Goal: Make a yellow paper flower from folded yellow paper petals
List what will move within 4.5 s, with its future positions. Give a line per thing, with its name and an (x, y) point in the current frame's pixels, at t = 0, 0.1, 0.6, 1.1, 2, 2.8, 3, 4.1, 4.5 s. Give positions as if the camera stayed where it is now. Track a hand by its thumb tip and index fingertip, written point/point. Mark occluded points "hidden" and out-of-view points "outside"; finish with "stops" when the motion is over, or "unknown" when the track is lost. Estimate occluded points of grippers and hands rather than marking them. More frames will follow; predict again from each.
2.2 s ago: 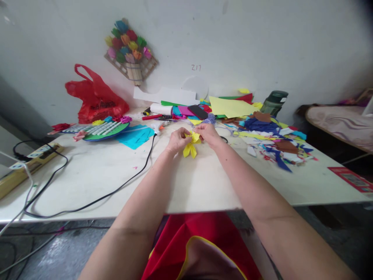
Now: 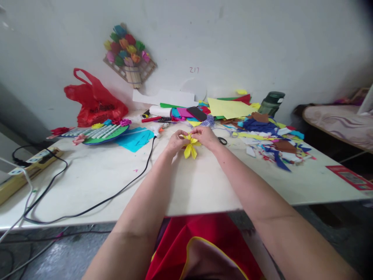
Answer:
left hand: (191, 142)/(187, 136) (190, 142)/(187, 136) (188, 141)/(188, 136) (187, 143)/(188, 141) (194, 141)/(190, 140) (191, 142)/(190, 139) (191, 141)/(190, 138) (184, 129)/(184, 136) (186, 133)/(185, 140)

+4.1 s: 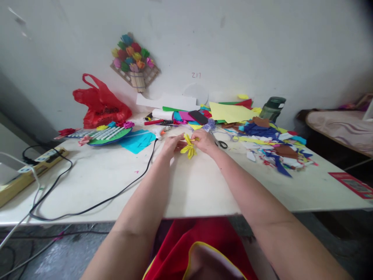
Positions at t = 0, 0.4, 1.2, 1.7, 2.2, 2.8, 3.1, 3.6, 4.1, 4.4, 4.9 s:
left hand: (184, 133)/(185, 139) (187, 136)/(186, 143) (187, 138)/(187, 143) (187, 144)/(186, 144) (186, 143)/(184, 144) (184, 141)/(183, 141) (187, 141)/(183, 143) (186, 142)/(184, 142) (184, 144)/(183, 145) (182, 144)/(183, 142) (185, 143)/(184, 144)
right hand: (192, 140)/(191, 141) (192, 140)/(190, 143) (192, 142)/(189, 145) (193, 141)/(189, 144) (192, 142)/(188, 144) stops

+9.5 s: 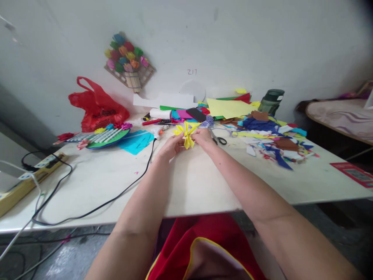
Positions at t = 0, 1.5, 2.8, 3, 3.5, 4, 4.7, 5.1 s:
left hand: (184, 132)/(190, 136) (185, 139)/(183, 137) (188, 141)/(186, 138) stops

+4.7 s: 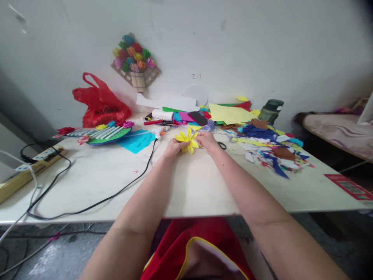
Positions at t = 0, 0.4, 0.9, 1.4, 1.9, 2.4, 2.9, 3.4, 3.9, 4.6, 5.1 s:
yellow paper flower: (188, 140) (186, 140) (186, 140) (188, 139) (188, 139) (190, 138) (186, 139) (186, 142) (185, 144) (184, 146) (181, 144)
right hand: (194, 138)/(197, 140) (193, 140)/(193, 140) (191, 138)/(194, 134) (194, 139)/(193, 135) (192, 139)/(192, 136) (195, 136)/(194, 135) (193, 137)/(190, 139) (191, 139)/(187, 139) (190, 141)/(186, 141) (190, 141)/(185, 141) (186, 141)/(182, 142)

